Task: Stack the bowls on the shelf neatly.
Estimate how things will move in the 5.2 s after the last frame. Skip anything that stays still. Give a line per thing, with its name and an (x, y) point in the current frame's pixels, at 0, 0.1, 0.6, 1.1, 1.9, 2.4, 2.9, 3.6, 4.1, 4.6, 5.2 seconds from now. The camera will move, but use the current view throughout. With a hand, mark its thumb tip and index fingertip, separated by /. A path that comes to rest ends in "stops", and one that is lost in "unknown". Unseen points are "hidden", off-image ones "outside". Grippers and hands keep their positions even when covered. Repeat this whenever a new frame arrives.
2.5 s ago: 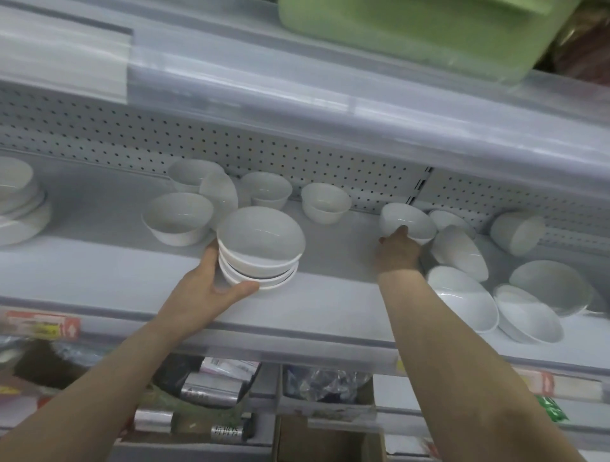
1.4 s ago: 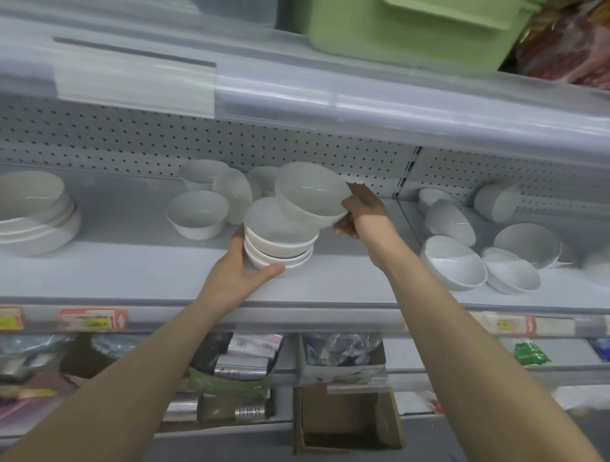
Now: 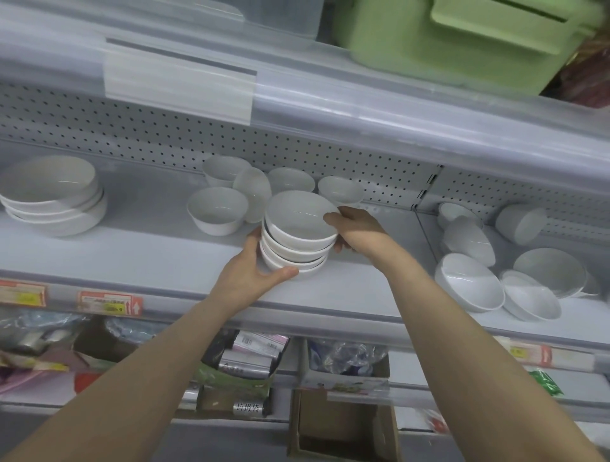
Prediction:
stack of white bowls: (295, 255) (295, 256) (321, 255) (326, 254) (365, 254) stops
white bowl: (301, 222) (302, 223) (331, 222) (339, 221) (369, 225) stops
white bowl: (217, 211) (217, 211) (217, 211) (217, 211) (217, 211) (217, 211) (214, 207) (163, 247) stops
white bowl: (253, 193) (253, 193) (253, 193) (253, 193) (253, 193) (253, 193) (258, 165) (169, 222) stops
white bowl: (225, 171) (225, 171) (225, 171) (225, 171) (225, 171) (225, 171) (225, 171) (225, 171) (225, 171) (230, 182) (189, 174)
left hand: (296, 268)/(268, 226) (296, 270)/(267, 226) (328, 268)/(303, 221) (338, 265)/(310, 223) (204, 253)/(198, 228) (206, 244)/(192, 203) (224, 230)/(201, 195) (167, 259)/(144, 214) (165, 265)/(145, 222) stops
right hand: (330, 216)/(329, 230) (330, 210)/(328, 230) (369, 219)/(362, 233) (378, 207)/(376, 237) (293, 198)/(298, 181) (266, 188)/(280, 178) (287, 162)/(291, 155) (199, 223)/(186, 219) (241, 182)/(252, 183) (245, 197)/(247, 196) (227, 191)/(217, 188)

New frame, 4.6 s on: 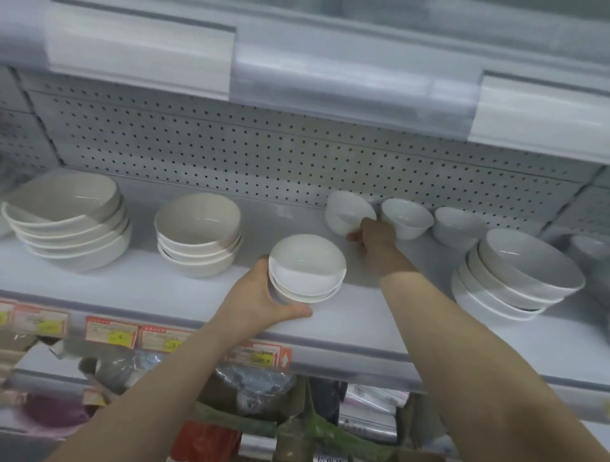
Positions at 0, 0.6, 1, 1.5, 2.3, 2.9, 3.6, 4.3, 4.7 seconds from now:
white bowl: (305, 293) (305, 289) (303, 295) (302, 294) (307, 290) (306, 287) (303, 291) (328, 291) (330, 287)
white bowl: (307, 266) (309, 261) (305, 283) (304, 282) (309, 279) (309, 277) (305, 281) (331, 281) (335, 275)
white bowl: (349, 213) (356, 210) (317, 247) (310, 255) (312, 253) (313, 249) (307, 270) (335, 271) (340, 263)
white bowl: (407, 218) (407, 218) (407, 218) (407, 218) (408, 214) (394, 235) (315, 237) (344, 239) (347, 238)
left hand: (311, 310)/(283, 259) (314, 307)/(282, 257) (318, 310)/(285, 258) (310, 307)/(280, 250) (314, 306)/(286, 254) (315, 304)/(286, 253) (313, 305)/(282, 256) (343, 303)/(313, 266) (343, 298)/(298, 318)
right hand: (364, 230)/(359, 228) (391, 228)/(381, 225) (359, 253)/(342, 235) (347, 252)/(337, 245) (415, 225)/(416, 226) (412, 256)/(407, 250) (356, 249)/(346, 247) (386, 254)/(369, 251) (451, 208)/(433, 197)

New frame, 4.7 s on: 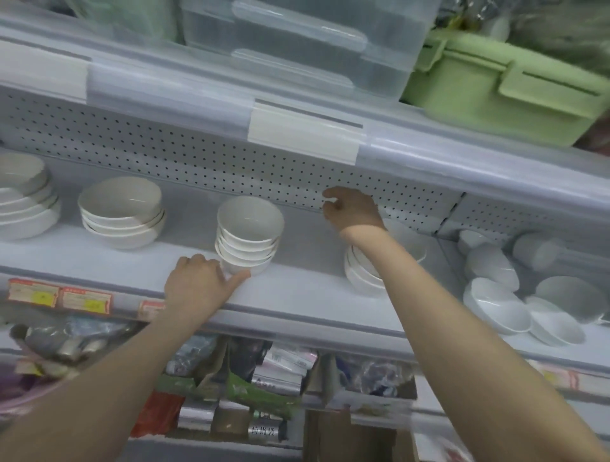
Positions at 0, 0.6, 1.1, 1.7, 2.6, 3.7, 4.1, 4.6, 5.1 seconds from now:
stack of white bowls: (367, 274) (367, 274) (359, 273) (348, 271) (337, 270) stops
white bowl: (404, 244) (404, 244) (371, 242) (364, 240) stops
white bowl: (244, 265) (244, 265) (244, 265) (244, 265) (244, 265) (253, 261) (253, 261) (251, 262) (225, 259)
white bowl: (246, 254) (246, 254) (246, 254) (246, 254) (246, 254) (253, 253) (253, 253) (252, 252) (230, 248)
white bowl: (248, 244) (248, 244) (248, 244) (248, 244) (248, 244) (253, 245) (253, 246) (252, 243) (236, 239)
white bowl: (250, 222) (250, 222) (250, 222) (250, 222) (250, 222) (254, 236) (253, 237) (253, 234) (240, 229)
white bowl: (368, 215) (368, 215) (368, 215) (372, 217) (432, 223) (260, 211) (254, 214) (255, 214) (245, 211)
left hand: (247, 271)/(212, 289) (396, 304)/(348, 250) (382, 288)/(344, 243) (366, 293)/(329, 245) (335, 296)/(307, 250) (266, 265)/(235, 217) (263, 262)/(231, 218) (254, 259)/(219, 232) (306, 295)/(300, 271)
right hand: (331, 199)/(323, 191) (416, 226)/(409, 224) (390, 232)/(381, 246) (397, 216)/(391, 224) (461, 233)/(459, 225) (296, 219)/(285, 218) (292, 223)/(276, 221) (308, 202)/(306, 181) (410, 271)/(409, 242)

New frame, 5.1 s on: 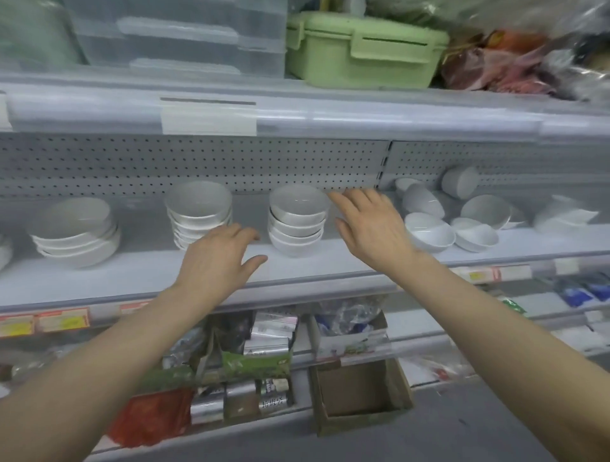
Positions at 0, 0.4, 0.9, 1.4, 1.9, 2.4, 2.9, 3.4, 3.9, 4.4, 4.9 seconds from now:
white bowl: (429, 232) (429, 232) (438, 233) (434, 234) (436, 232) (436, 232) (440, 242) (432, 243) (397, 247) (383, 245) (381, 244)
white bowl: (422, 201) (422, 201) (422, 201) (422, 201) (427, 203) (437, 186) (435, 222) (433, 221) (399, 223) (384, 220) (385, 221)
left hand: (262, 259)/(254, 241) (391, 244)/(388, 218) (456, 246)/(417, 214) (454, 252)/(422, 224) (456, 255)/(426, 217) (455, 252)/(425, 219) (456, 248)/(423, 219) (446, 253)/(415, 220) (410, 254)/(373, 227) (391, 253)/(359, 224) (380, 257)/(354, 244)
right hand: (342, 219)/(338, 196) (495, 218)/(492, 198) (523, 228)/(519, 226) (477, 212)/(466, 215) (439, 213)/(445, 217) (454, 190)/(459, 195) (450, 208)/(447, 215) (444, 209)/(457, 215) (412, 209)/(420, 222) (398, 206)/(408, 221) (436, 204)/(439, 211)

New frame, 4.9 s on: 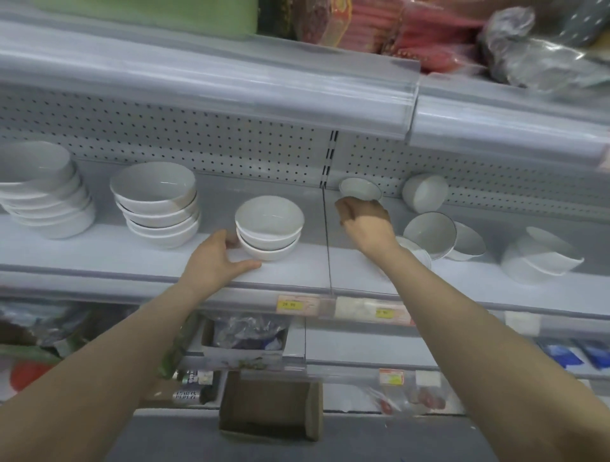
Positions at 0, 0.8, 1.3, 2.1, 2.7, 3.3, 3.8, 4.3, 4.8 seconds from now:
small white bowl: (414, 254) (414, 254) (417, 259) (414, 271) (413, 271) (412, 271) (410, 272) (410, 273) (397, 271)
small white bowl: (467, 242) (467, 242) (444, 245) (407, 251) (408, 250) (409, 250) (409, 264) (410, 266) (396, 264)
dark-rimmed white bowl: (430, 234) (430, 234) (430, 234) (430, 234) (430, 234) (464, 241) (424, 238) (413, 244) (396, 242)
left hand: (258, 265)/(236, 244) (339, 263)/(325, 252) (409, 283)/(384, 244) (412, 279)/(381, 251) (404, 280)/(384, 241) (405, 277)/(380, 242) (405, 277)/(380, 242) (404, 277)/(378, 242) (395, 278)/(365, 249)
right hand: (346, 210)/(347, 220) (444, 200)/(435, 199) (454, 224)/(452, 224) (435, 253)/(427, 253) (479, 237)/(484, 231) (478, 247)/(475, 251) (450, 235)/(437, 222) (438, 240)/(428, 236) (416, 238)/(418, 251)

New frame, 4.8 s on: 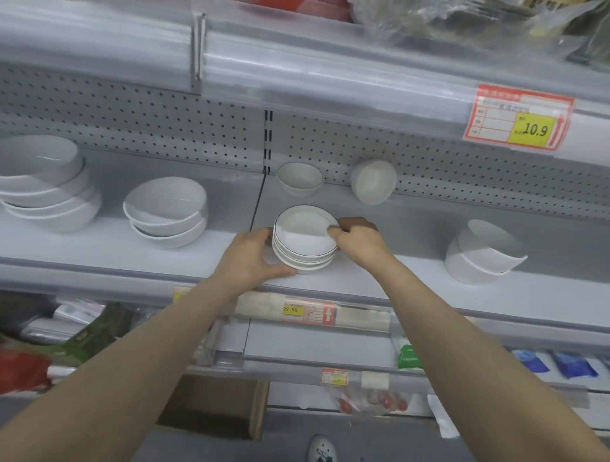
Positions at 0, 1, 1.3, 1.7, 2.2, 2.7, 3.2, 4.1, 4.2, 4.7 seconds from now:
small white bowl: (304, 264) (281, 257) (281, 257) (280, 259) (281, 259) (280, 258) (280, 251) stops
small white bowl: (305, 255) (281, 249) (281, 249) (281, 251) (280, 251) (280, 250) (281, 244) stops
dark-rimmed white bowl: (306, 231) (281, 227) (281, 227) (282, 228) (281, 244) (281, 242) stops
small white bowl: (300, 179) (300, 178) (316, 198) (325, 179) (283, 219) stops
deep white bowl: (374, 181) (374, 181) (374, 181) (374, 181) (374, 181) (374, 181) (374, 181) (366, 178) (366, 179) (359, 198)
left hand: (300, 271)/(282, 239) (268, 266)/(256, 234) (275, 268)/(258, 236) (286, 267)/(262, 227) (285, 267)/(263, 225) (285, 266)/(263, 226) (303, 261)/(251, 203) (324, 242)/(275, 209) (324, 247)/(260, 204) (301, 251)/(257, 219)
right hand: (334, 228)/(338, 242) (318, 189)/(309, 194) (340, 203)/(332, 208) (357, 190)/(347, 189) (318, 225)/(306, 221) (330, 218)/(318, 215) (409, 195)/(406, 180) (373, 186)/(397, 180) (373, 192)/(399, 185) (381, 209)/(381, 204)

